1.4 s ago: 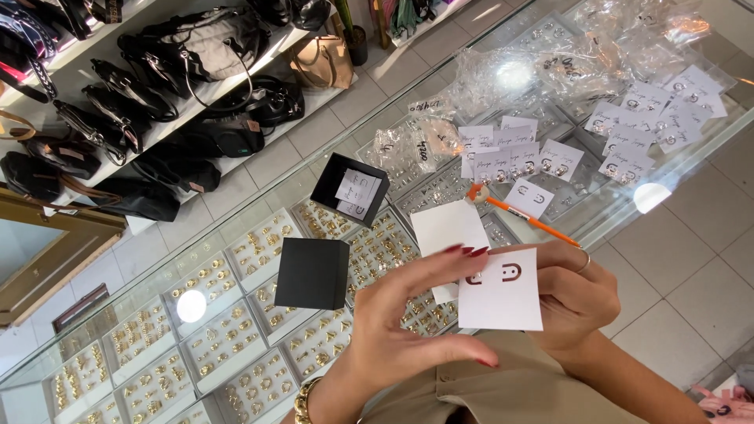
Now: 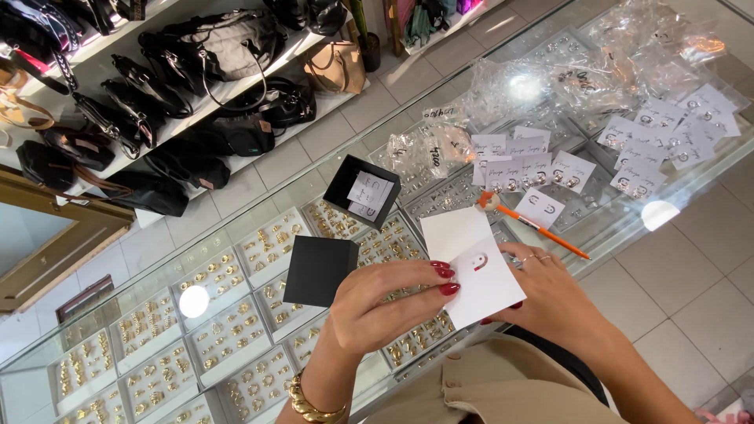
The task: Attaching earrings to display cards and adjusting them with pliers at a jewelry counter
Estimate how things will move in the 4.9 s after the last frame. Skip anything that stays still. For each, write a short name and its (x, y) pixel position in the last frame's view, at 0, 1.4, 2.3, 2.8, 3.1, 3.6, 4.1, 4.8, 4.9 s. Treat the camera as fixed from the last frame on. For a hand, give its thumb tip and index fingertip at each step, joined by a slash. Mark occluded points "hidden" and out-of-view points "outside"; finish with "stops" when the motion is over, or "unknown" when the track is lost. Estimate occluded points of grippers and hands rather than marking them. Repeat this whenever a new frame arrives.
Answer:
red-handled pliers: (514, 305) (574, 286) (582, 302) (587, 304) (587, 303) (591, 306) stops
white earring display card: (481, 283) (486, 337) (480, 347) (479, 348) (476, 349) (480, 354) (479, 353) (474, 347) (474, 347)
silver ball earring: hidden (472, 326) (474, 337) stops
left hand: (442, 297)/(450, 287) (448, 350)/(454, 349) (459, 351)/(440, 363) (449, 352)/(450, 360) (447, 350)/(449, 359) (446, 359)/(450, 363) (442, 358)/(449, 363) (437, 354)/(454, 358) (437, 354)/(453, 358)
right hand: (488, 314)/(485, 269) (599, 289)/(642, 273) (607, 299)/(644, 274) (607, 301)/(652, 274) (610, 300)/(645, 275) (615, 300)/(646, 277) (622, 301)/(661, 281) (631, 295)/(669, 278) (632, 296)/(665, 277)

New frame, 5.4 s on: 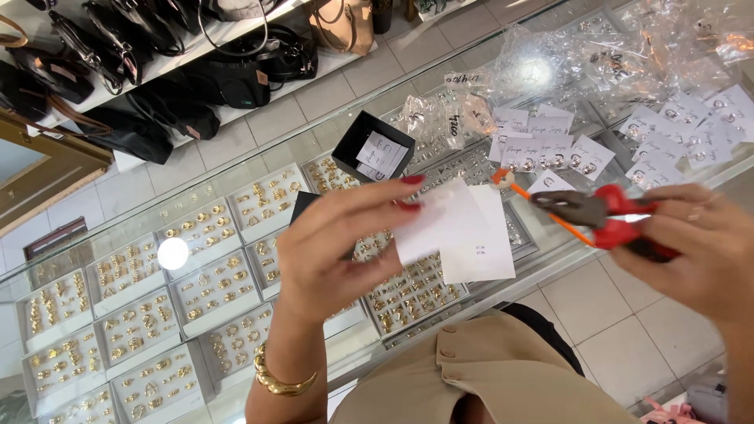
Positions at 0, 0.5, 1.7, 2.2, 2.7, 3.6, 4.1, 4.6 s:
red-handled pliers: (606, 217) (498, 252) (531, 254) stops
white earring display card: (436, 220) (402, 161) (443, 162) (482, 190) (484, 193) (477, 202) (497, 218) (514, 250)
silver ball earring: hidden hidden (477, 188) (474, 218) (475, 235) (484, 212) hidden hidden
left hand: (412, 236)/(414, 223) (388, 162)/(390, 154) (434, 181)/(438, 156) (475, 221)/(483, 203) (473, 225)/(489, 216) (457, 217)/(449, 213) (494, 251)/(491, 255) (506, 279)/(501, 278)
right hand: (603, 240)/(640, 242) (507, 265)/(519, 257) (484, 192)/(481, 162) (477, 222)/(473, 202) (477, 231)/(478, 226) (504, 207)/(504, 209) (520, 221)/(547, 231) (525, 237)/(564, 268)

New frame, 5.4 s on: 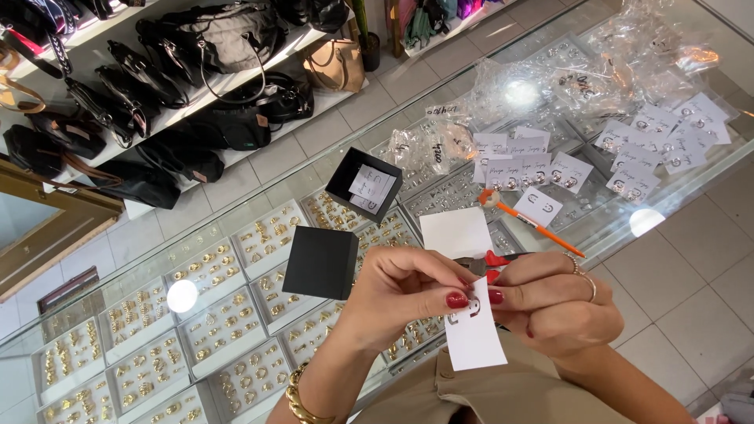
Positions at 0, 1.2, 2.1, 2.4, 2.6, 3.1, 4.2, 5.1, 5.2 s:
red-handled pliers: (490, 265) (490, 265) (506, 242) stops
white earring display card: (472, 325) (458, 226) (459, 223) (456, 229) (456, 229) (455, 232) (483, 241) (508, 256) (509, 257)
silver ball earring: hidden hidden (461, 236) (456, 236) (453, 236) (451, 241) hidden (500, 287) (499, 288)
silver ball earring: hidden (474, 225) (452, 223) (449, 223) (446, 226) (445, 230) (474, 258) (500, 271) (500, 271)
left hand: (464, 298)/(460, 289) (453, 236)/(459, 222) (472, 283)/(453, 220) (471, 282)/(447, 221) (470, 281)/(446, 220) (469, 281)/(444, 224) (478, 263)/(465, 228) (492, 274)/(485, 241) (493, 276)/(486, 243)
right hand: (486, 307)/(529, 326) (477, 240)/(510, 248) (511, 260)/(512, 241) (483, 270)/(483, 264) (477, 266)/(474, 262) (478, 267)/(478, 267) (502, 302)/(502, 293) (518, 283)/(518, 285) (519, 284)/(518, 286)

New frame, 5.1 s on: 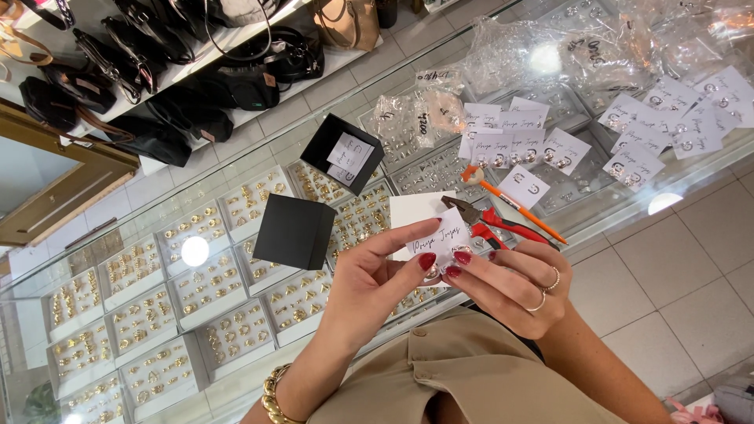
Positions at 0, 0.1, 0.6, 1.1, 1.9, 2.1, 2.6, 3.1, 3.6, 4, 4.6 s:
white earring display card: (439, 244) (440, 244) (438, 242) (428, 231) (574, 162) (558, 168) stops
white earring display card: (350, 153) (350, 153) (350, 153) (350, 153) (350, 153) (350, 153) (353, 145) (358, 144) (421, 221) (422, 231) (416, 219)
white paper sheet: (422, 224) (422, 224) (422, 224) (422, 224) (422, 224) (422, 224) (422, 224) (422, 224) (422, 224) (405, 250) (411, 244)
silver ball earring: (432, 274) (432, 275) (430, 273) (424, 262) (571, 174) (556, 178) stops
silver ball earring: (462, 253) (463, 253) (459, 254) (449, 247) (522, 185) (541, 169) stops
left hand: (430, 260)/(433, 224) (430, 262)/(433, 226) (425, 259)/(433, 228) (417, 254)/(420, 216) (333, 228)/(328, 221) (341, 234)/(341, 227) (335, 165)/(328, 159) (342, 158)/(334, 171) (413, 277)/(412, 233) (413, 276)/(414, 240) (417, 270)/(404, 230)
right hand: (459, 270)/(458, 272) (460, 271)/(458, 273) (446, 276)/(446, 268) (519, 280)/(505, 254) (591, 172)/(592, 152) (576, 172)/(586, 156) (440, 254)/(434, 244) (430, 265)/(424, 254) (429, 266)/(423, 262) (429, 267)/(427, 261) (452, 246)/(450, 245)

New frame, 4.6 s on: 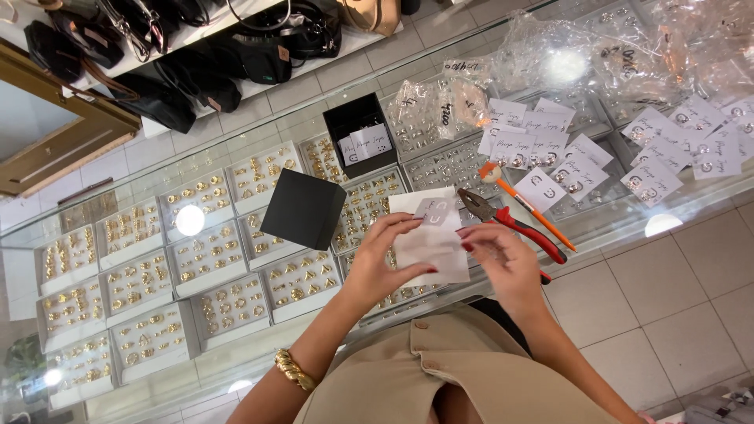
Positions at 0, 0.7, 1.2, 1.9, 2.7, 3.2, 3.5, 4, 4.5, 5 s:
white earring display card: (434, 213) (479, 207) (474, 199) (470, 203) (388, 153) (359, 109) (435, 150) (465, 198) (421, 158) (438, 178)
silver ball earring: hidden hidden hidden hidden hidden hidden (434, 190) (433, 195) (432, 202) (441, 206)
left hand: (430, 265)/(421, 223) (448, 218)/(460, 193) (442, 203)/(448, 197) (434, 222)/(444, 216) (375, 175)/(372, 171) (338, 145)/(349, 132) (412, 195)/(422, 154) (415, 204)/(430, 202) (396, 185)/(404, 174) (412, 213)/(413, 200)
right hand: (468, 245)/(465, 243) (512, 241)/(523, 220) (481, 230)/(517, 218) (471, 233)/(538, 232) (437, 185)/(463, 176) (382, 214)/(380, 216) (434, 194)/(433, 178) (429, 215)/(428, 207) (432, 214)/(437, 203) (452, 212)/(457, 202)

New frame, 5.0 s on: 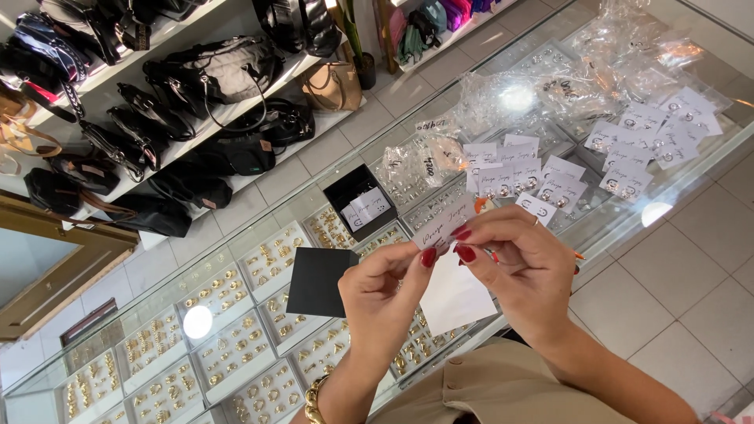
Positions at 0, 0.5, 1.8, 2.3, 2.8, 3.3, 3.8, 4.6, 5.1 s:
white earring display card: (444, 224) (469, 241) (486, 313) (480, 345) (473, 370) (464, 320) (378, 226) (368, 208) (374, 209)
silver ball earring: (454, 246) hidden (462, 296) (455, 298) (449, 299) (442, 301) (381, 245) (376, 236) (373, 231)
left hand: (430, 259)/(427, 247) (453, 275)/(456, 257) (452, 300)/(457, 286) (441, 311)/(447, 311) (445, 334)/(447, 315) (435, 320)/(440, 285) (374, 236)/(379, 226) (356, 225)/(373, 209) (364, 231)/(385, 207)
right hand: (464, 249)/(466, 240) (477, 260)/(479, 251) (484, 296)/(499, 298) (484, 331)/(499, 321) (491, 366)/(487, 348) (476, 312)/(484, 298) (398, 274)/(400, 252) (391, 275)/(387, 252) (404, 272)/(407, 256)

